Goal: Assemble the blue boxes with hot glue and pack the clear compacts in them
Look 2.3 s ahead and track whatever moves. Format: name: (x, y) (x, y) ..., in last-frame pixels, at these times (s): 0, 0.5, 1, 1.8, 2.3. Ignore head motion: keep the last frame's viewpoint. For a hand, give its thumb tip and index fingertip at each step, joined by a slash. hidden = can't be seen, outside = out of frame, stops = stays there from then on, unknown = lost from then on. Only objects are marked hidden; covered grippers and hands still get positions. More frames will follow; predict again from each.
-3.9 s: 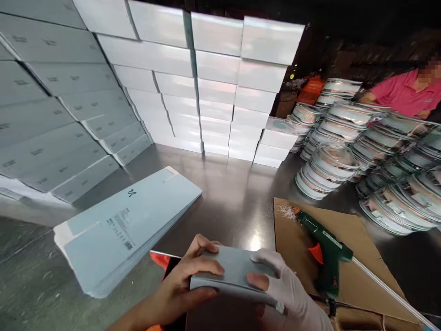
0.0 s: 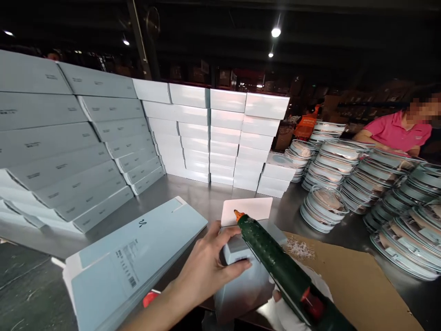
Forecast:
light blue carton: (243, 267) (249, 260) (243, 258) (240, 264) (269, 259)
left hand: (243, 258)/(244, 233) (243, 262)/(244, 237) (227, 273)/(237, 244) (231, 268)/(241, 265) (225, 246)/(224, 218)

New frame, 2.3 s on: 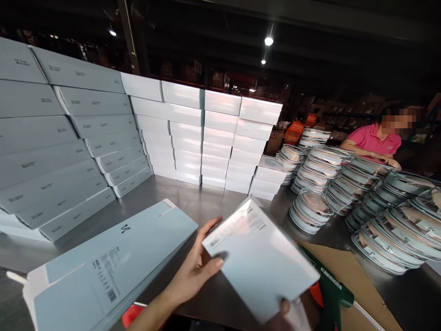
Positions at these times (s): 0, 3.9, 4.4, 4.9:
light blue carton: (262, 262) (277, 160) stops
light blue carton: (110, 262) (233, 320) (229, 320) outside
left hand: (217, 250)/(216, 221) outside/(236, 305) outside/(214, 297) outside/(208, 310)

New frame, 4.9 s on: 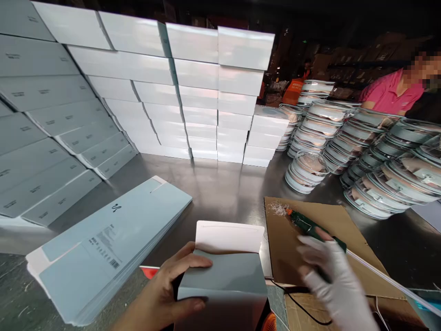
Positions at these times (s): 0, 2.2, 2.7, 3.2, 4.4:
green hot glue gun: (317, 234) (329, 245) stops
light blue carton: (224, 280) (234, 230) (230, 235) (224, 233) (232, 239)
clear compact with blue trim: (307, 168) hidden (226, 211) (228, 209) hidden
left hand: (199, 300)/(207, 265) (214, 247)/(218, 207) (210, 244)/(196, 205) (193, 231)/(190, 215) (199, 230)/(203, 223)

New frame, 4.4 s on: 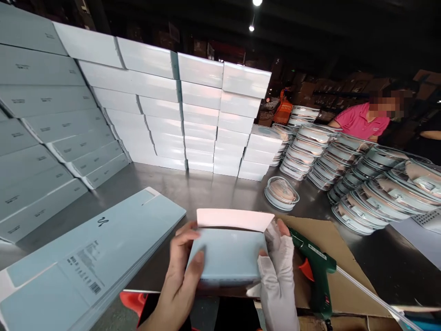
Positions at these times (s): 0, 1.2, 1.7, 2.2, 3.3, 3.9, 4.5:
green hot glue gun: (316, 258) (271, 251) hidden hidden (307, 246) stops
light blue carton: (229, 256) (238, 248) (240, 243) (235, 244) (234, 247) (305, 139) (271, 125)
light blue carton: (90, 257) (90, 257) (90, 257) (90, 257) (90, 257) (90, 257) (108, 245)
left hand: (195, 247)/(199, 240) (237, 252)/(237, 224) (232, 248)/(233, 223) (216, 257)/(226, 231) (217, 252)/(222, 244) (164, 217)/(170, 206) (122, 214)/(105, 221)
right hand: (266, 251)/(277, 223) (269, 272)/(269, 249) unknown

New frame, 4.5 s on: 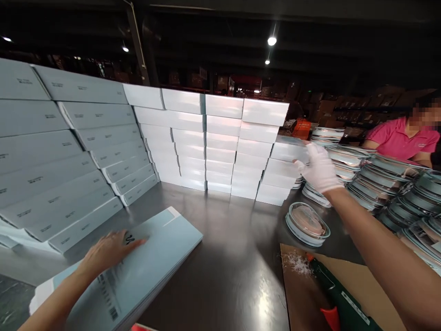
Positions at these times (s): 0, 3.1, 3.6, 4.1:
green hot glue gun: (341, 299) hidden outside (351, 323)
light blue carton: (127, 267) hidden hidden outside

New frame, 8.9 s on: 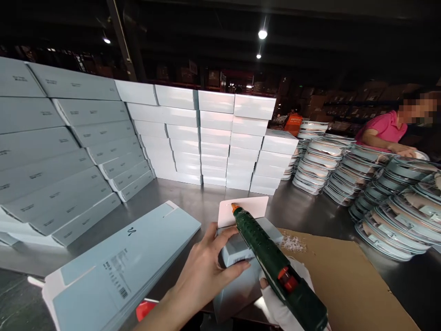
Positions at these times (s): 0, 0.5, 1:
green hot glue gun: (278, 265) (309, 271) (317, 272)
left hand: (241, 259)/(240, 232) (230, 254)/(231, 231) (221, 266)/(229, 241)
right hand: (266, 278)/(265, 273) (299, 277)/(285, 285) unknown

